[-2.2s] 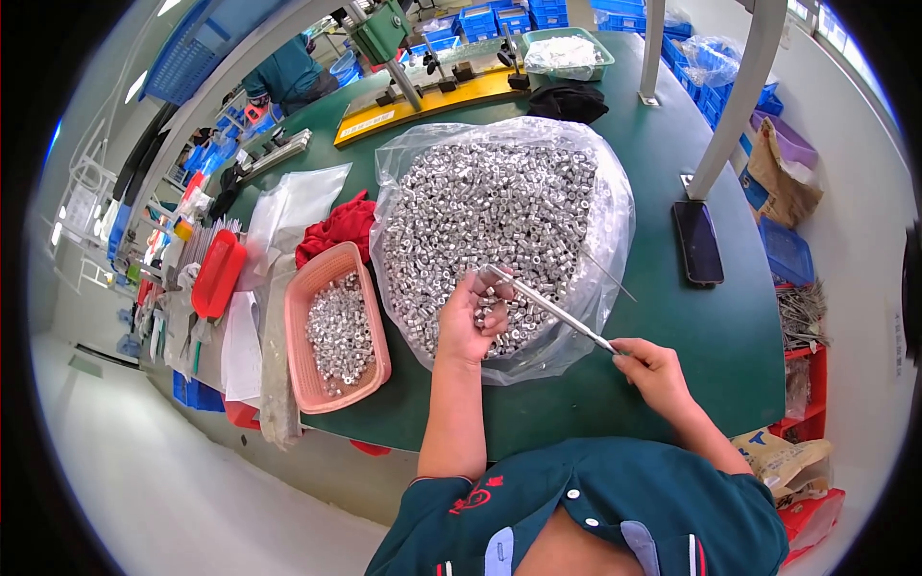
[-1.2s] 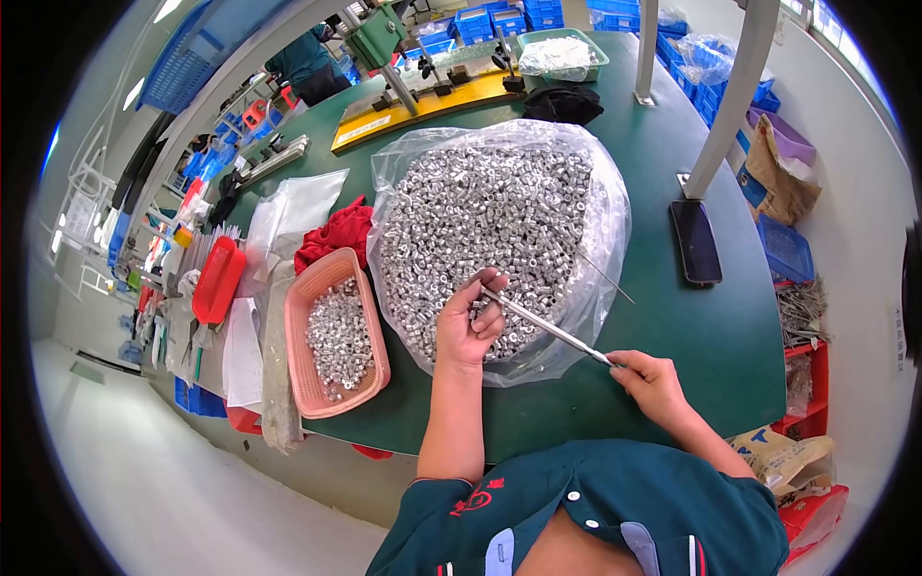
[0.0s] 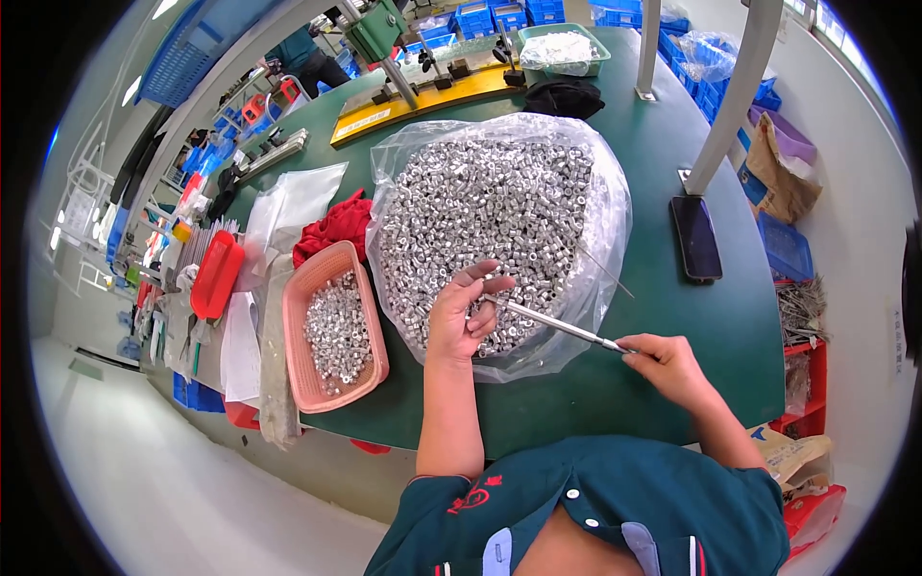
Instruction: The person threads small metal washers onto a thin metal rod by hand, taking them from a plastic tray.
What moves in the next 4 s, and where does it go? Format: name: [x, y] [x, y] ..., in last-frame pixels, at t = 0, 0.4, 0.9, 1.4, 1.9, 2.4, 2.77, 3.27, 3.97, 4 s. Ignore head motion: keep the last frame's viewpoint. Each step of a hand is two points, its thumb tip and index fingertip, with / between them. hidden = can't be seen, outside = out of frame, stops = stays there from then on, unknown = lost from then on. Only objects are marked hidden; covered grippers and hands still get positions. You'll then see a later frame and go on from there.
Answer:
thin metal rod: [556, 324] [559, 324] [552, 325] [551, 328] [548, 317] [551, 324] [554, 328] [551, 327] [550, 308] [542, 304]
handful of small metal washers: [477, 308] [479, 312] [481, 306] [486, 306] [495, 307] [471, 301] [475, 301] [489, 296] [495, 301] [488, 305]
left hand: [475, 281]/[488, 264] [474, 273]/[502, 273] [464, 270]/[500, 272] [473, 273]/[499, 268] [477, 271]/[511, 271] [467, 279]/[478, 263] [467, 276]/[480, 262] [476, 274]/[487, 261] [476, 269]/[505, 274] [466, 267]/[498, 272]
right hand: [630, 357]/[624, 344] [635, 354]/[628, 338] [617, 369]/[611, 357] [616, 369]/[610, 354] [607, 360]/[603, 344] [623, 368]/[618, 354] [626, 366]/[619, 351] [620, 367]/[615, 352] [610, 359]/[604, 345] [609, 358]/[604, 345]

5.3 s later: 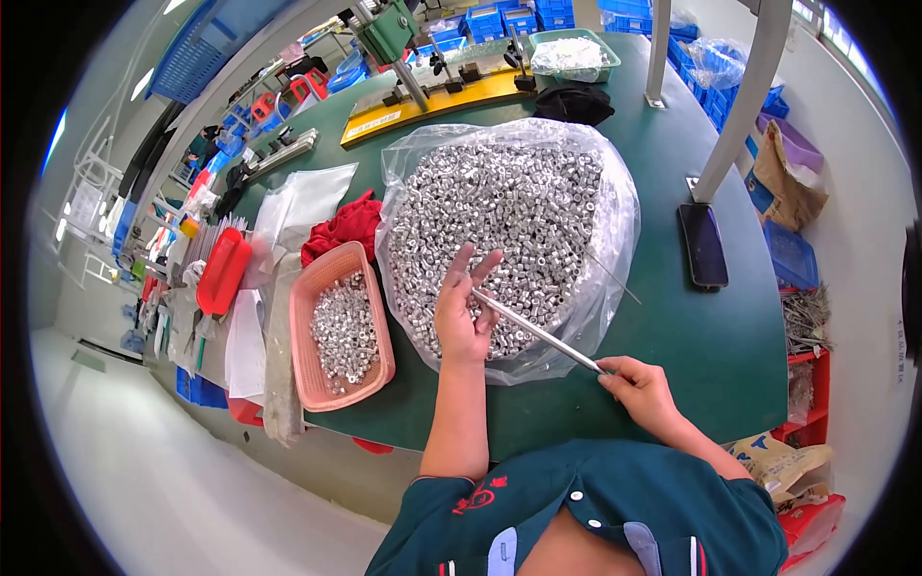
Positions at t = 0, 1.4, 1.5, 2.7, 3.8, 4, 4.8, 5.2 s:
thin metal rod: [539, 331] [549, 312] [550, 312] [547, 324] [549, 338] [548, 337] [547, 329] [547, 329]
handful of small metal washers: [474, 304] [470, 295] [472, 292] [484, 299] [476, 292] [471, 291] [489, 298] [499, 301]
left hand: [454, 270]/[475, 251] [449, 267]/[472, 263] [449, 273]/[465, 268] [477, 284]/[471, 271] [477, 288]/[475, 262] [480, 293]/[472, 262] [474, 282]/[483, 273] [482, 282]/[496, 277]
right hand: [604, 378]/[600, 364] [608, 367]/[600, 375] [608, 369]/[600, 378] [609, 376]/[608, 377] [614, 381]/[616, 376] [614, 382]/[616, 376] [608, 381]/[609, 378] [602, 380]/[596, 384]

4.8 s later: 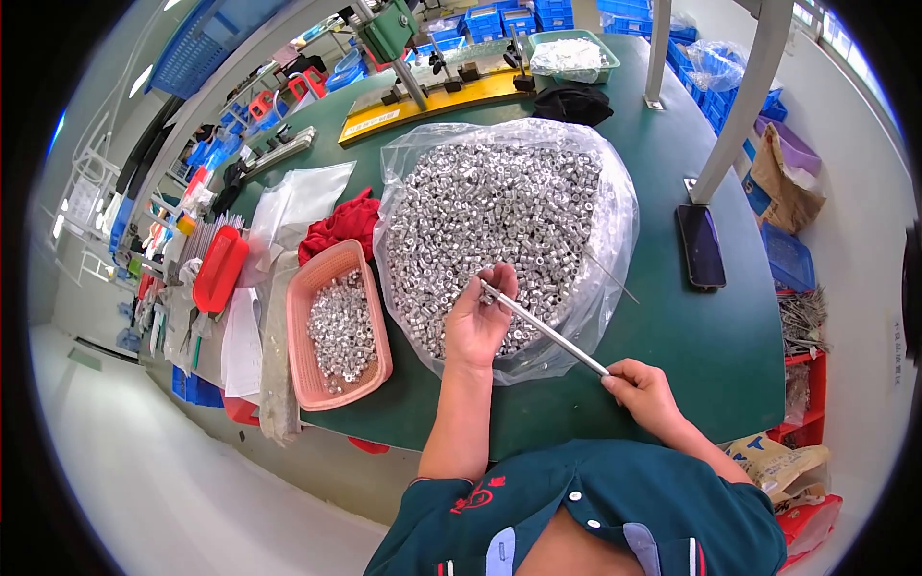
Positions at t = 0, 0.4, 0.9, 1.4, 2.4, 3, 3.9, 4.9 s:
thin metal rod: [545, 328] [545, 329] [550, 333] [550, 336] [471, 285] [390, 325] [555, 319] [564, 333]
handful of small metal washers: [487, 297] [497, 300] [481, 293] [472, 292] [502, 335] [494, 314] [482, 285] [482, 299]
left hand: [472, 281]/[481, 272] [480, 281]/[495, 276] [472, 279]/[479, 258] [485, 294]/[474, 268] [473, 304]/[512, 295] [382, 313]/[407, 313] [462, 262]/[483, 247] [468, 279]/[477, 254]
right hand: [606, 381]/[606, 378] [600, 380]/[594, 384] [612, 383]/[611, 384] [613, 381]/[617, 374] [549, 327]/[537, 297] [474, 336]/[440, 299] [628, 372]/[622, 357] [633, 375]/[628, 360]

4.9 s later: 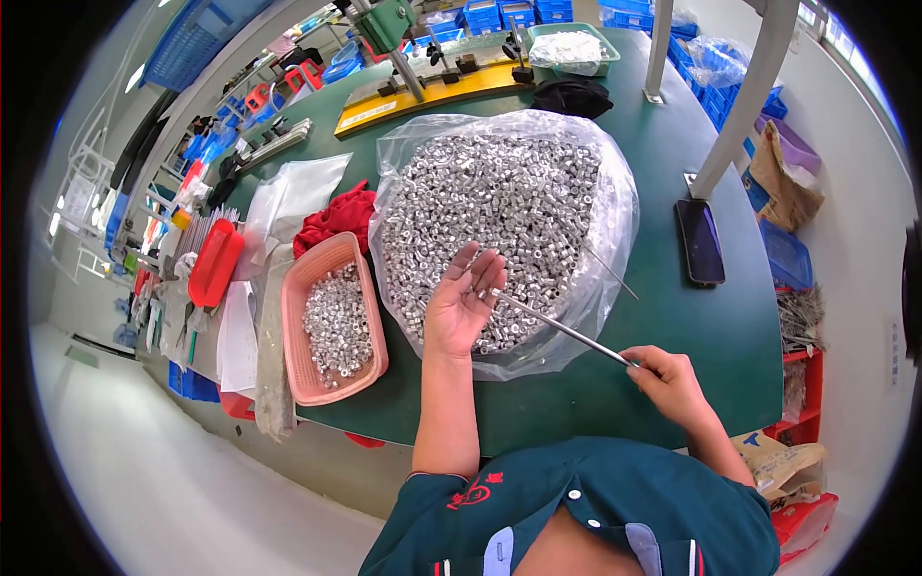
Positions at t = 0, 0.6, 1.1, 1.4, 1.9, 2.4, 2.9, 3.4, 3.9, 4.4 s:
thin metal rod: [562, 327] [566, 337] [545, 334] [541, 328] [545, 327] [547, 316] [551, 337] [545, 326] [558, 293] [562, 290]
left hand: [466, 272]/[474, 247] [493, 273]/[497, 248] [450, 266]/[456, 239] [463, 269]/[467, 245] [469, 271]/[485, 264] [454, 263]/[498, 262] [473, 266]/[502, 261] [480, 271]/[502, 251] [519, 244]/[496, 213] [534, 241]/[515, 235]
right hand: [632, 370]/[626, 355] [635, 373]/[631, 358] [611, 383]/[602, 374] [608, 381]/[597, 371] [611, 379]/[601, 369] [609, 373]/[602, 361] [619, 377]/[615, 360] [598, 378]/[591, 366] [609, 359]/[602, 347] [613, 358]/[607, 347]

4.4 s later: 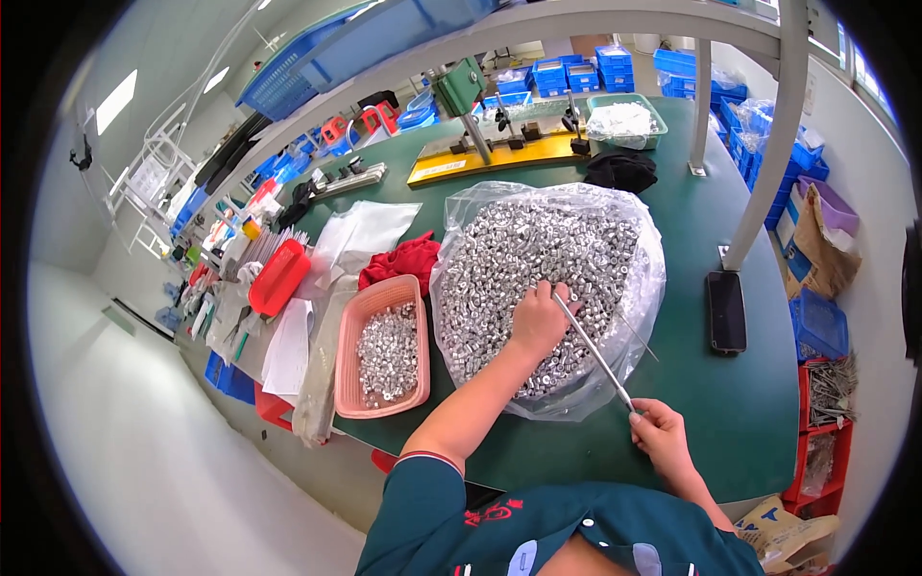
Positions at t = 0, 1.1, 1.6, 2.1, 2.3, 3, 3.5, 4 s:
thin metal rod: [594, 350] [581, 364] [582, 365] [590, 369] [589, 368] [584, 366] [585, 352] [588, 371]
handful of small metal washers: hidden [514, 324] [519, 336] [525, 342] [525, 343] [521, 343] [534, 347] [519, 347]
left hand: [575, 304]/[558, 297] [503, 295]/[521, 301] [515, 309]/[529, 315] [523, 312]/[538, 322] [525, 312]/[540, 322] [523, 314]/[541, 320] [536, 318]/[556, 324] [523, 317]/[532, 329]
right hand: [632, 416]/[628, 406] [627, 423]/[622, 412] [633, 426]/[629, 413] [645, 420]/[642, 409] [642, 420]/[639, 409] [638, 419]/[634, 408] [629, 413]/[623, 404] [652, 414]/[649, 403]

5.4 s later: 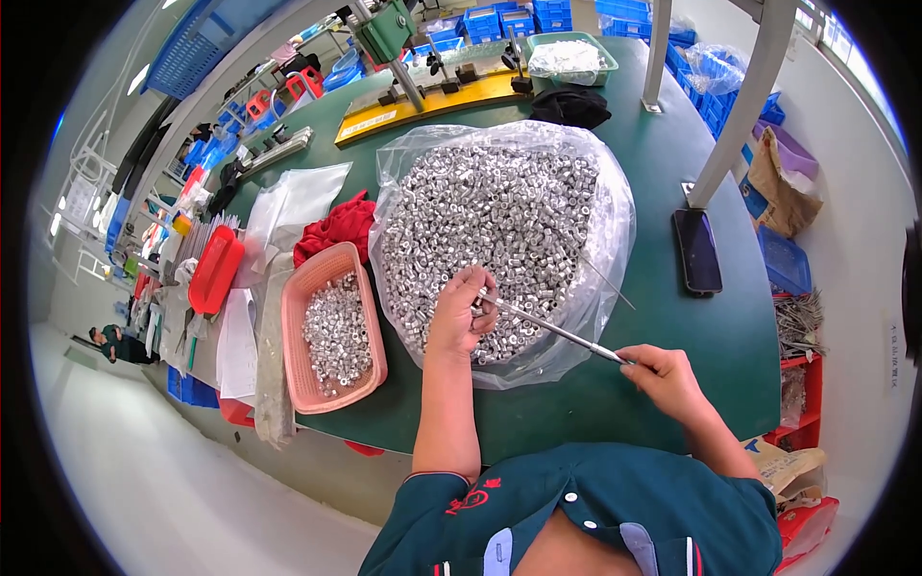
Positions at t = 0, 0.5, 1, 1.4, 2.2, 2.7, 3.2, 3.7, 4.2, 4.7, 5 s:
thin metal rod: [555, 330] [555, 328] [555, 325] [558, 324] [559, 319] [555, 313] [560, 318] [545, 325] [534, 326] [545, 297] [553, 319]
handful of small metal washers: [478, 307] [484, 306] [478, 301] [482, 306] [480, 303] [484, 302] [483, 306] [478, 308] [471, 305] [498, 306] [472, 304]
left hand: [475, 268]/[485, 283] [479, 266]/[494, 284] [471, 269]/[491, 277] [475, 266]/[492, 279] [478, 270]/[496, 277] [474, 265]/[502, 272] [477, 267]/[507, 274] [467, 270]/[501, 272] [456, 270]/[486, 273] [493, 269]/[521, 275] [473, 274]/[491, 273]
right hand: [625, 369]/[620, 356] [621, 372]/[617, 357] [620, 372]/[614, 360] [629, 366]/[624, 350] [627, 366]/[625, 352] [623, 364]/[620, 349] [628, 363]/[624, 347] [608, 378]/[597, 371] [604, 378]/[587, 379] [604, 359]/[595, 352] [620, 369]/[613, 359]

